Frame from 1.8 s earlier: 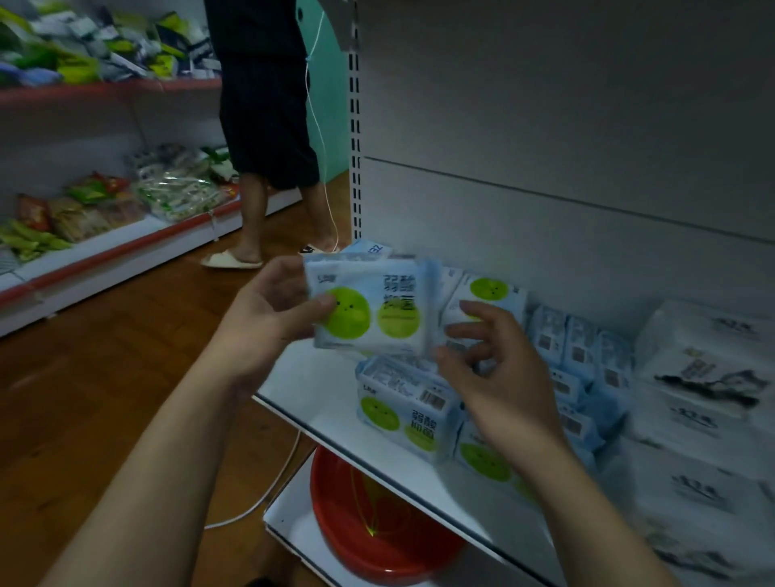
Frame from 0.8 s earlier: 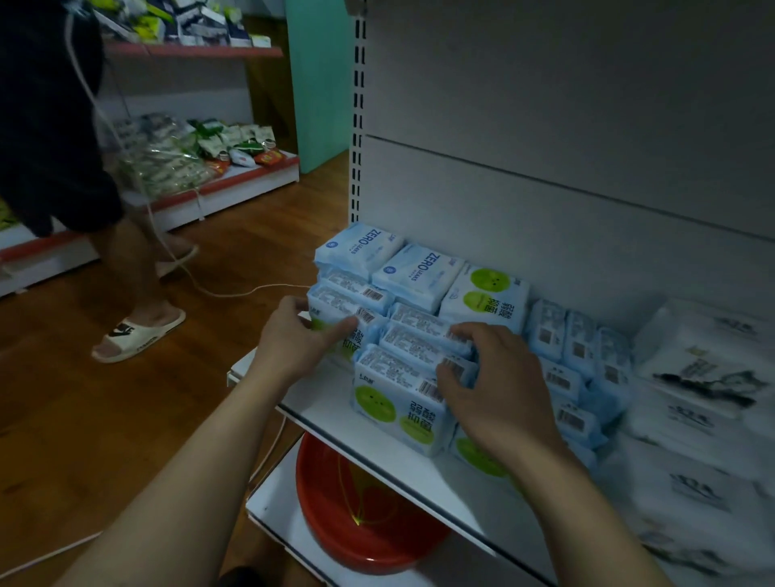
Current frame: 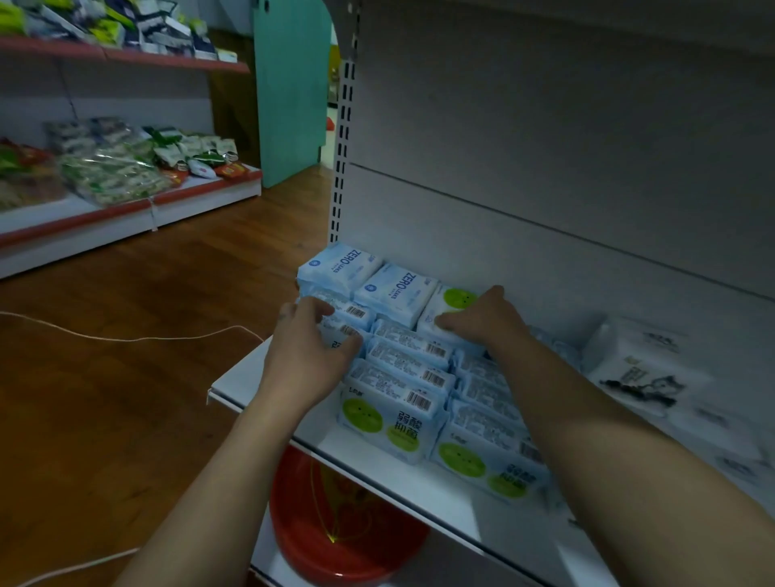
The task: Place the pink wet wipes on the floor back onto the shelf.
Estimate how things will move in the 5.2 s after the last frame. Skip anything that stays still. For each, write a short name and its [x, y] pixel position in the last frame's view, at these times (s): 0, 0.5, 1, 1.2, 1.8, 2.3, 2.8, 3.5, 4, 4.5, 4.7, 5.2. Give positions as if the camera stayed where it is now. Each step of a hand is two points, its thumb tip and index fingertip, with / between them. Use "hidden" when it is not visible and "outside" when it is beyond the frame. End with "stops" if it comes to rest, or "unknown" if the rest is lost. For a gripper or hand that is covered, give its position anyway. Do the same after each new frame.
blue wipes pack with green circles: [339, 335] [322, 327] stops
blue wipes pack with green circles: [451, 310] [406, 278] [278, 341] [277, 342] [275, 369] [318, 368] [310, 377] [305, 367] [301, 359] stops
blue wipes pack with green circles: [395, 292] [395, 292] [395, 292] [395, 292] [395, 292] [380, 286] [418, 256] [422, 309] [552, 326] [560, 343] [534, 337] [534, 337]
blue wipes pack with green circles: [339, 269] [339, 269] [339, 269] [339, 269] [339, 269] [339, 269] [339, 269] [339, 269] [339, 269] [339, 269] [339, 269] [321, 264]
left hand: [359, 332]/[332, 306] [287, 326]/[272, 299] [287, 362]/[259, 316] [277, 345]/[261, 320] [266, 375]/[256, 339] [305, 372]/[293, 327] [311, 313]/[283, 281] [389, 322]/[371, 286] [398, 346]/[390, 317] [387, 339]/[376, 307] [371, 333]/[359, 298] [320, 310]/[304, 285]
right hand: [433, 317]/[491, 291] [420, 271]/[443, 245] [274, 312]/[278, 298] [272, 314]/[280, 304] [283, 337]/[292, 324] [370, 309]/[387, 276] [449, 252]/[446, 258] [441, 316]/[461, 303] [565, 326]/[596, 323] [465, 313]/[480, 295] [398, 302]/[411, 289] [296, 276]/[348, 244]

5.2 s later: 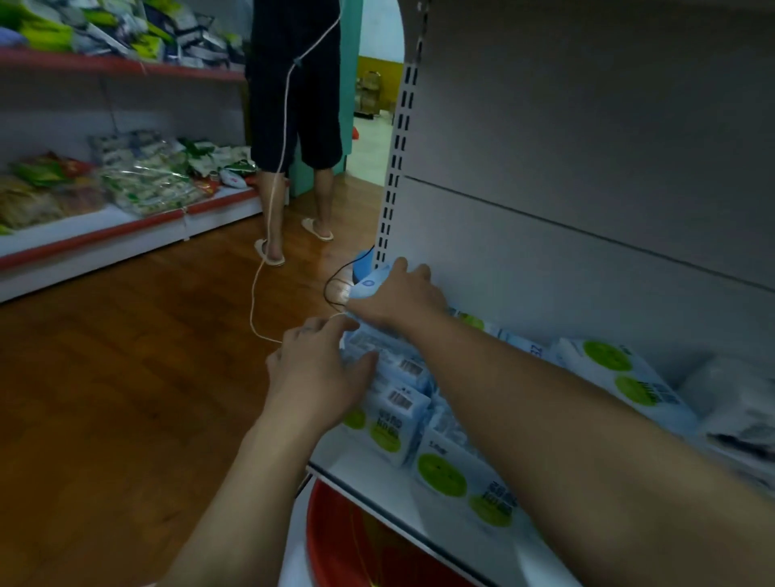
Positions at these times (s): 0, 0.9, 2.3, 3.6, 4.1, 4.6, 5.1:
blue wipes pack with green circles: [369, 286] [332, 288] [283, 307] [275, 338] [292, 334] [285, 341] [300, 323]
blue wipes pack with green circles: hidden [413, 309] [349, 274] [268, 307] [281, 303] [278, 310] [297, 303]
left hand: [378, 343]/[357, 313] [337, 295]/[313, 290] [301, 269]/[314, 269] [277, 293]/[245, 286] [293, 291]/[265, 286] [290, 301]/[250, 289] [312, 291]/[283, 275]
right hand: [344, 300]/[398, 264] [454, 306]/[445, 311] [364, 253]/[363, 253] [379, 318]/[393, 309] [394, 285]/[389, 272] [403, 293]/[396, 269] [275, 278]/[284, 287]

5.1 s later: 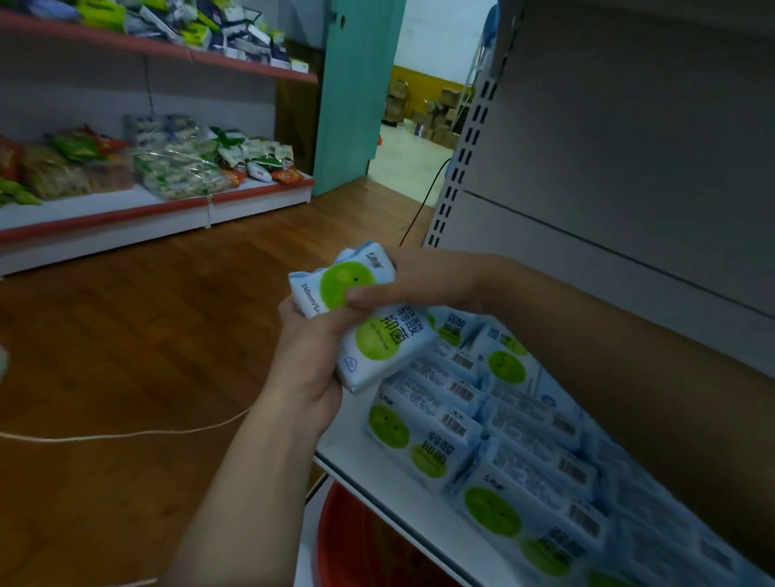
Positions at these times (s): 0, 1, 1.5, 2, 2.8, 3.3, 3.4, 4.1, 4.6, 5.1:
blue wipes pack with green circles: [446, 385] [446, 385] [446, 385] [413, 367] [398, 344] [463, 377] stops
blue wipes pack with green circles: [419, 433] [419, 433] [419, 433] [413, 414] [394, 385] [405, 404] [408, 408] [426, 419] stops
blue wipes pack with green circles: [361, 333] [415, 302] [429, 297] [447, 302] [447, 302] [447, 302] [447, 302] [447, 302] [447, 302] hidden
blue wipes pack with green circles: [362, 312] [403, 319] [416, 320] [432, 316] [432, 316] [432, 316] [432, 316] [432, 316] [432, 316] hidden
blue wipes pack with green circles: [453, 359] [453, 359] [453, 359] [412, 341] [403, 324] [423, 335] [423, 335] [423, 335] [423, 335] hidden
blue wipes pack with green circles: [505, 361] [505, 361] [505, 361] [505, 361] [505, 361] [505, 361] [505, 361] [497, 363] [531, 336] [430, 315]
blue wipes pack with green circles: hidden hidden hidden hidden hidden hidden hidden hidden [507, 376] [489, 356]
left hand: [382, 303]/[342, 281] [359, 287]/[295, 257] [382, 325]/[353, 304] [423, 454]/[416, 349] [393, 413]/[389, 340] [398, 415]/[351, 322] [403, 411]/[353, 316] [464, 408]/[461, 357] [460, 400]/[446, 349] [440, 322]/[414, 291]
right hand: [347, 285]/[349, 294] [419, 329]/[405, 286] [451, 335]/[424, 290] [415, 450]/[417, 333] [397, 417]/[401, 316] [503, 456]/[516, 364] [523, 459]/[538, 376] [478, 368]/[502, 347] [534, 333]/[560, 315] [487, 361]/[494, 349]

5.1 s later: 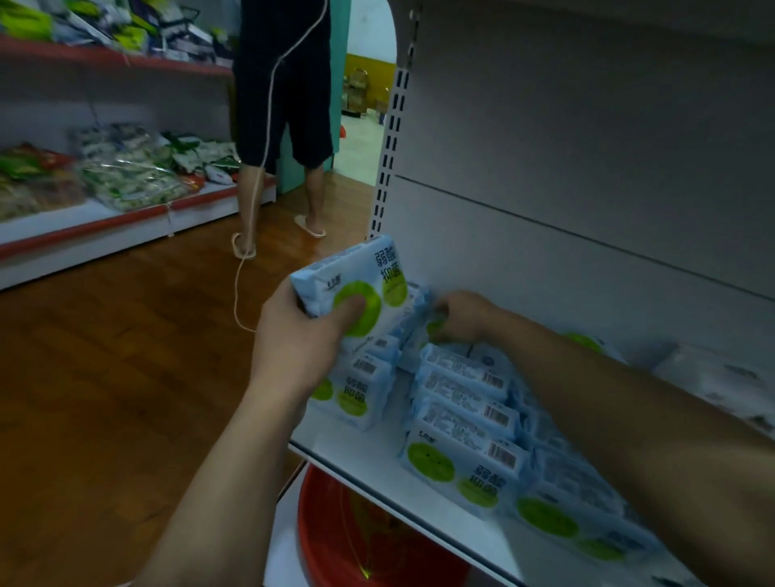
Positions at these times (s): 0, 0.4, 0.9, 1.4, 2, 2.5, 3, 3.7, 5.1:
blue wipes pack with green circles: [355, 290] [350, 300] [350, 300] [356, 307] [357, 308] [360, 302] [414, 292] [398, 280] [435, 296]
blue wipes pack with green circles: [432, 327] [426, 335] [430, 334] [437, 334] [428, 334] [489, 243] [486, 313] [465, 304] [432, 322]
left hand: [361, 296]/[339, 271] [355, 299]/[338, 281] [356, 301]/[338, 285] [363, 307]/[344, 288] [364, 305]/[348, 285] [364, 296]/[353, 288] [419, 290]/[430, 303] [458, 317]/[430, 264] [385, 382]/[367, 321]
right hand: [431, 332]/[439, 321] [436, 338]/[447, 335] [434, 344]/[449, 323] [442, 335]/[454, 303] [424, 346]/[435, 332] [486, 253]/[517, 179] [490, 326]/[477, 335] [482, 344]/[516, 312] [424, 341]/[442, 288]

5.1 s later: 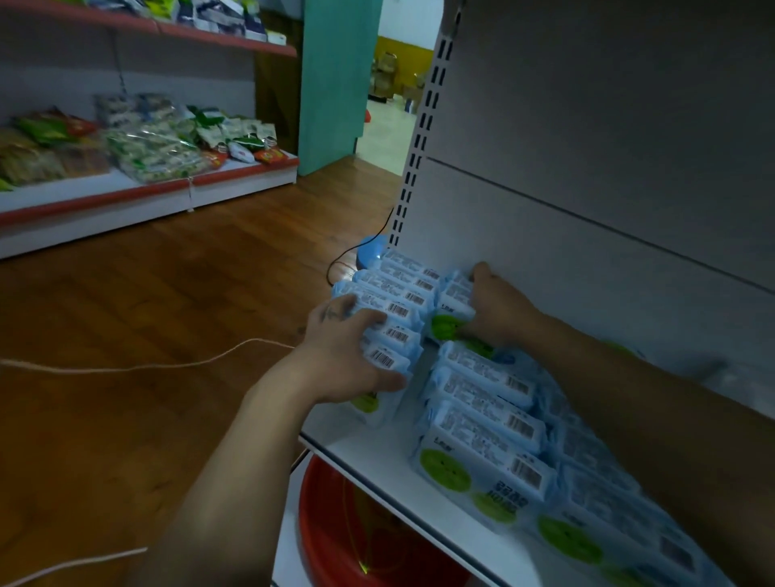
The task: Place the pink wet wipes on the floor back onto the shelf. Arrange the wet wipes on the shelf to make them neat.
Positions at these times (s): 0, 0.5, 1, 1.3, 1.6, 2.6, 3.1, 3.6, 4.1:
blue wipes pack with green circles: [394, 333] [383, 329] [354, 318] [367, 320] [376, 325] stops
blue wipes pack with green circles: [375, 381] [369, 381] [345, 374] [343, 368] [362, 371] [354, 366] stops
blue wipes pack with green circles: [387, 306] [387, 306] [367, 300] [374, 301] [384, 303] stops
blue wipes pack with green circles: [460, 290] [458, 296] [480, 303] stops
blue wipes pack with green circles: [455, 317] [450, 323] [471, 321] stops
blue wipes pack with green circles: [482, 470] [482, 470] [482, 470] [482, 470] [466, 465] [440, 410] [429, 397] [430, 391] [488, 414]
blue wipes pack with green circles: [487, 408] [487, 408] [472, 400] [463, 396] [454, 392] [455, 358] [451, 354] [452, 350] hidden
blue wipes pack with green circles: [487, 370] [487, 370] [487, 370] [473, 366] [460, 362] [459, 337] [459, 334] [460, 332] hidden
left hand: [403, 379]/[387, 311] [389, 328]/[352, 278] [314, 281]/[349, 300] [328, 282]/[334, 287] [385, 383]/[344, 285] [341, 297]/[312, 268] [370, 276]/[377, 306] [388, 285]/[373, 269] [486, 429]/[504, 357]
right hand: [445, 337]/[468, 282] [440, 331]/[464, 288] [360, 391]/[375, 321] [374, 370]/[398, 301] [459, 499]/[459, 341] [446, 443]/[492, 335] [432, 403]/[506, 343] [429, 398]/[500, 330] [494, 424]/[531, 338]

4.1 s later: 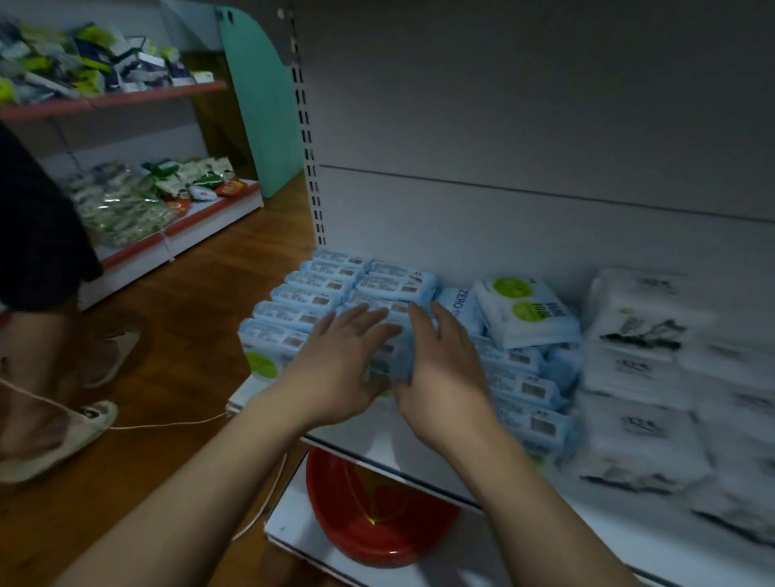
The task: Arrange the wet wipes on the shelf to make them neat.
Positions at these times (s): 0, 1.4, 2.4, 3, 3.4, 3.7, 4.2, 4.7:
blue wipes pack with green circles: [526, 310] [365, 354] [352, 378] [327, 373] stops
blue wipes pack with green circles: [387, 361] hidden [364, 341] hidden hidden hidden hidden hidden
blue wipes pack with green circles: [459, 305] [459, 305] [459, 305] [459, 305] [442, 330] [455, 308] [479, 267] [439, 269]
left hand: [397, 374]/[404, 314] [334, 379]/[294, 335] [337, 387]/[282, 321] [426, 369]/[413, 321] [420, 358]/[405, 312] [418, 364]/[403, 320] [419, 364]/[399, 320] [416, 294]/[414, 281]
right hand: [396, 368]/[411, 293] [390, 370]/[399, 336] [372, 384]/[387, 347] [473, 339]/[481, 308] [435, 351]/[451, 325] [438, 354]/[458, 313] [472, 272]/[493, 259] [478, 264]/[446, 269]

